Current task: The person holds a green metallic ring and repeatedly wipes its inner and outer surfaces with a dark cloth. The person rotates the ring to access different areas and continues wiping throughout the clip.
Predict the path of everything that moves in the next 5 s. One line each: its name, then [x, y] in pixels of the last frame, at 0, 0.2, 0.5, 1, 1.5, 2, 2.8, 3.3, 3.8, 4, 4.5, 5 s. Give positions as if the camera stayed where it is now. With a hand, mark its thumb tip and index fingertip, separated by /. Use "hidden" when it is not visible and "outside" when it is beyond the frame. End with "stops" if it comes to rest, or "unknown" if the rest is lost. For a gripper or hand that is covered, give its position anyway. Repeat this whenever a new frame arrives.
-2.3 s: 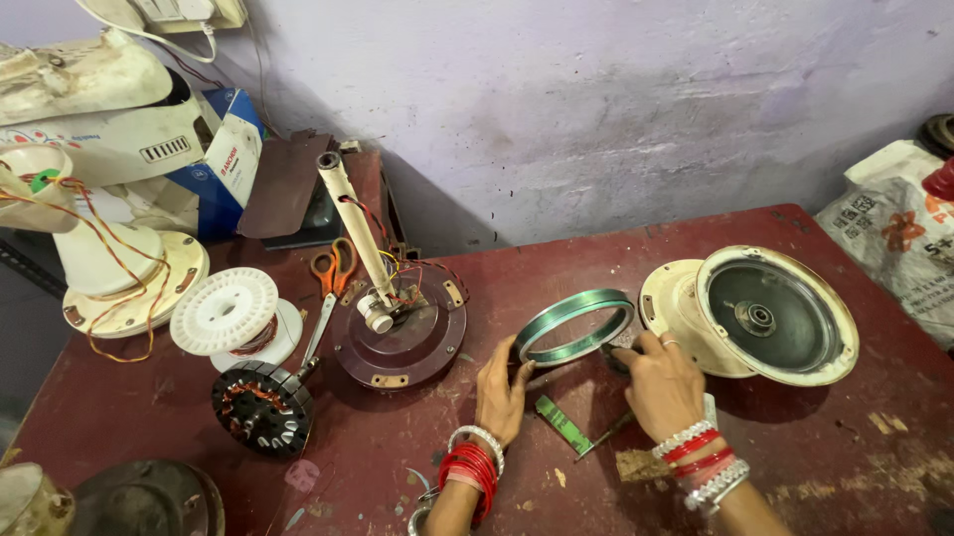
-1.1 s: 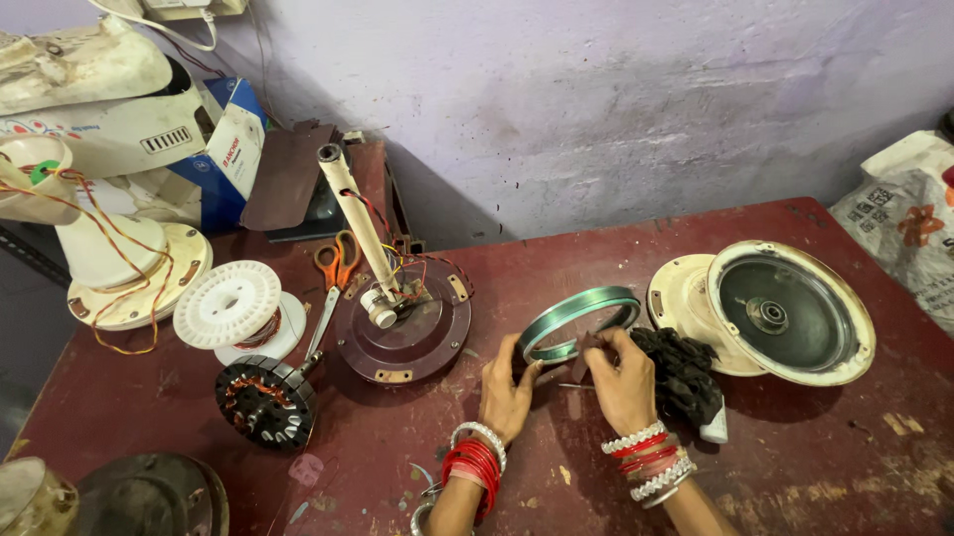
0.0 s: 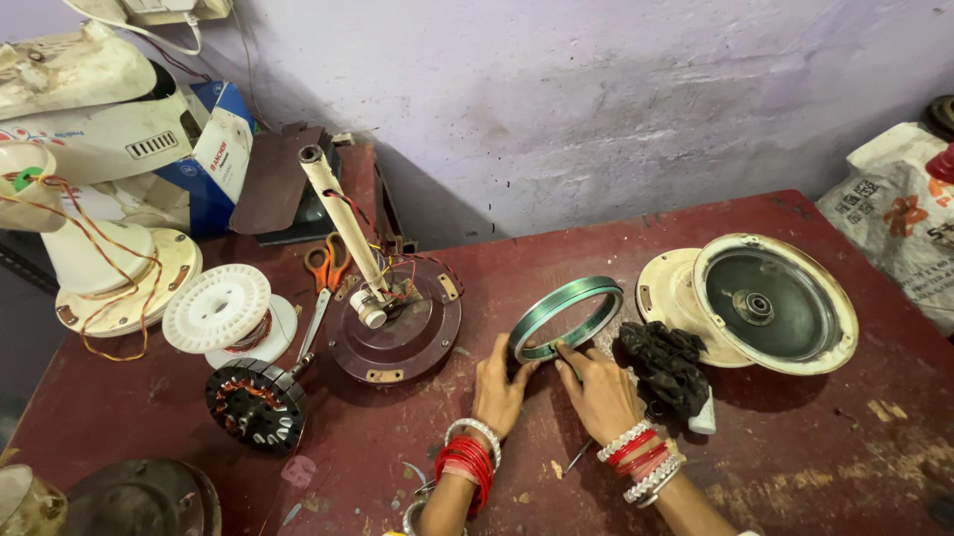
small flat green scraper: [556, 351] [548, 364] [546, 357] [544, 356] [566, 345] [566, 345] [560, 342] [550, 348] [548, 351] [571, 341] [544, 368] [542, 369]
right hand: [562, 366]/[563, 344] [553, 367]/[549, 348] [559, 365]/[552, 341] [568, 373]/[554, 346] [593, 363]/[564, 333] [583, 360]/[562, 333] [581, 359]/[558, 331] [569, 376]/[547, 338] [569, 372]/[551, 346] [591, 359]/[568, 331] [557, 374]/[539, 345] [555, 376]/[537, 350]

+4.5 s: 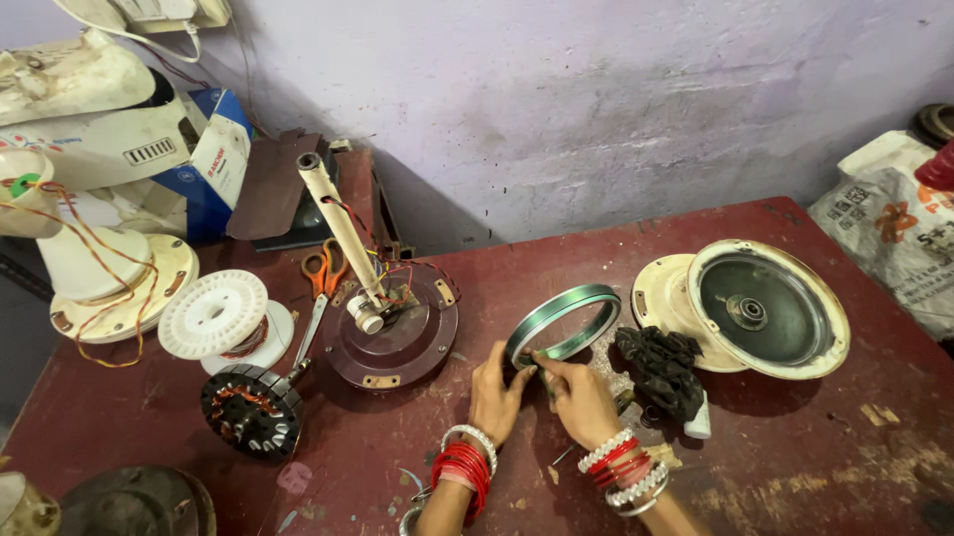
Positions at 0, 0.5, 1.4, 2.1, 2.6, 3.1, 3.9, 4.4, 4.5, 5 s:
green metallic ring: [562, 326] [563, 330] [564, 328] [562, 329] [562, 329] [553, 325] [537, 318] [543, 321] [546, 321] [553, 326]
small flat green scraper: [543, 372] [540, 373] [546, 367] [582, 367] [587, 358] [567, 360] [579, 367] [567, 360] stops
left hand: [530, 368]/[520, 345] [527, 363]/[517, 341] [530, 365]/[518, 343] [531, 364]/[516, 343] [546, 383]/[523, 369] [542, 383]/[532, 366] [540, 378]/[530, 369] [539, 378]/[531, 364] [539, 379]/[529, 365] [537, 380]/[526, 345]
right hand: [556, 379]/[538, 350] [553, 380]/[535, 354] [568, 381]/[547, 352] [587, 372]/[576, 339] [595, 366]/[597, 335] [570, 355]/[576, 349] [565, 373]/[571, 353] [578, 361]/[566, 350] [581, 360]/[566, 348] [571, 371]/[561, 359]

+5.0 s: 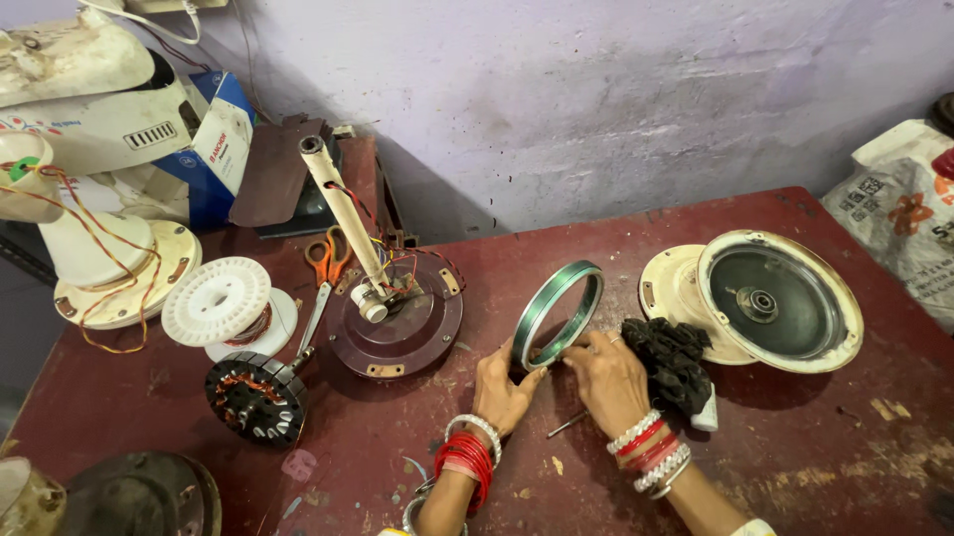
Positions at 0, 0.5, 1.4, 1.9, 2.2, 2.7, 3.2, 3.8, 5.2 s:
green metallic ring: [558, 316] [566, 319] [572, 316] [596, 363] [565, 317] [546, 308] [535, 309] [538, 309] [548, 314]
left hand: [541, 370]/[530, 335] [543, 369]/[524, 339] [543, 365]/[530, 338] [526, 378]/[542, 343] [542, 358]/[531, 341] [530, 355]/[523, 350] [523, 350]/[514, 349] [527, 351]/[517, 350] [531, 358]/[522, 357]

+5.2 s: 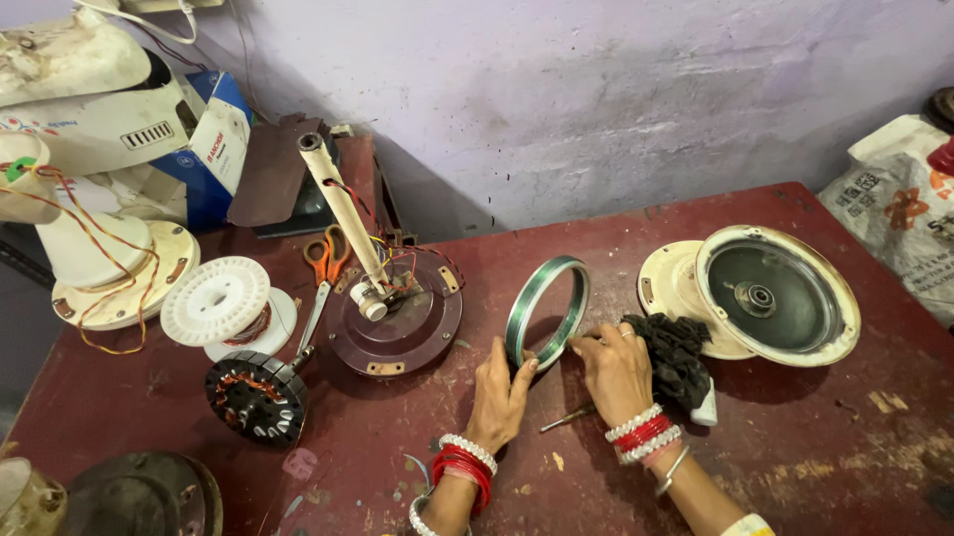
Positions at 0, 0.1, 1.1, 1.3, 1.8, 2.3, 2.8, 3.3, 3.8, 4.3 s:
green metallic ring: [547, 313] [546, 311] [553, 314] [567, 317] [562, 327] [562, 326] [560, 323] [560, 325] [559, 324] [548, 319]
small flat green scraper: hidden hidden hidden hidden hidden hidden hidden [586, 349] [588, 357] [560, 361]
left hand: [531, 356]/[522, 356] [531, 354]/[522, 354] [548, 364]/[530, 344] [545, 358]/[529, 332] [534, 353]/[523, 333] [539, 356]/[529, 353] [539, 356]/[525, 352] [537, 356]/[527, 356] [540, 358]/[531, 358] [535, 351]/[526, 350]
right hand: [584, 351]/[573, 341] [585, 354]/[573, 345] [583, 354]/[572, 344] [583, 358]/[570, 347] [564, 376]/[561, 365] [579, 369]/[574, 360] [579, 364]/[576, 351] [584, 354]/[587, 335] [573, 351]/[583, 351] [568, 353]/[573, 361]

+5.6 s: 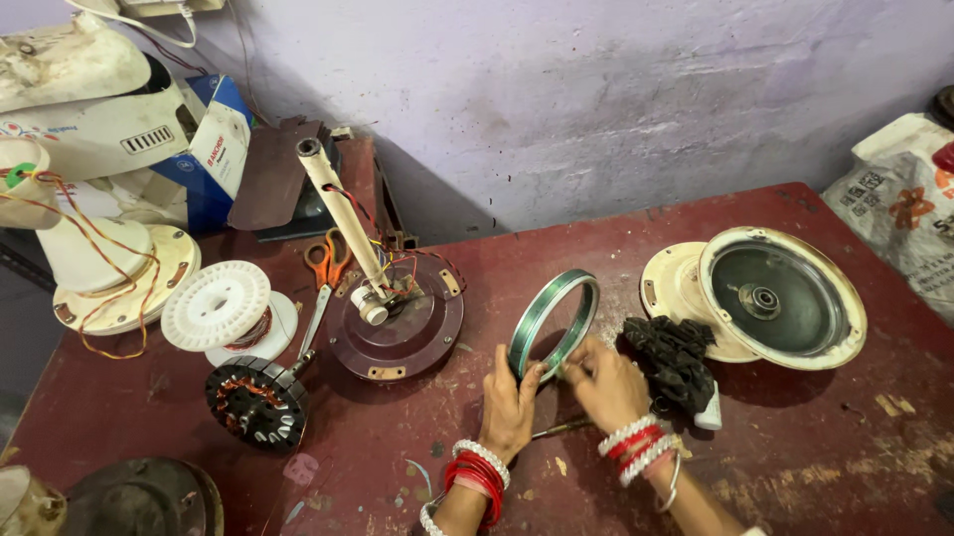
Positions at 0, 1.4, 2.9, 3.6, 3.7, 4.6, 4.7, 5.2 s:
small flat green scraper: [568, 369] [578, 360] [573, 388] [566, 377] [567, 374] [582, 364] [578, 373] [570, 390]
right hand: [567, 364]/[576, 364] [574, 358]/[582, 352] [558, 391]/[558, 373] [567, 383]/[562, 366] [568, 377]/[562, 361] [572, 365]/[568, 354] [570, 373]/[564, 359] [564, 386]/[557, 376]

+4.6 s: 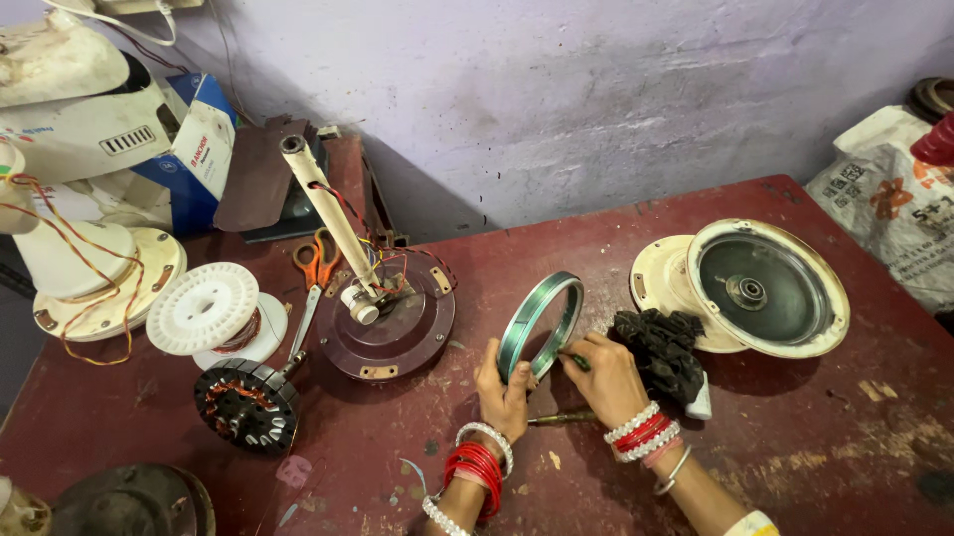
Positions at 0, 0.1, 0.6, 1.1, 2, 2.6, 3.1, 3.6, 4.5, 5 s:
small flat green scraper: [577, 360] [573, 369] [565, 386] [570, 384] [574, 369] [575, 379] [559, 394] [560, 390] [580, 386] [627, 315]
left hand: [526, 361]/[518, 349] [528, 360]/[522, 357] [539, 370]/[522, 364] [533, 363]/[520, 354] [549, 368]/[522, 356] [523, 362]/[515, 358] [520, 370]/[524, 359] [521, 364]/[521, 368] [519, 364]/[515, 351] [523, 357]/[506, 351]
right hand: [567, 361]/[563, 350] [565, 369]/[559, 356] [559, 382]/[553, 372] [561, 383]/[553, 370] [570, 370]/[565, 357] [563, 380]/[557, 367] [548, 393]/[544, 385] [552, 387]/[544, 374] [562, 384]/[560, 373] [613, 313]/[608, 295]

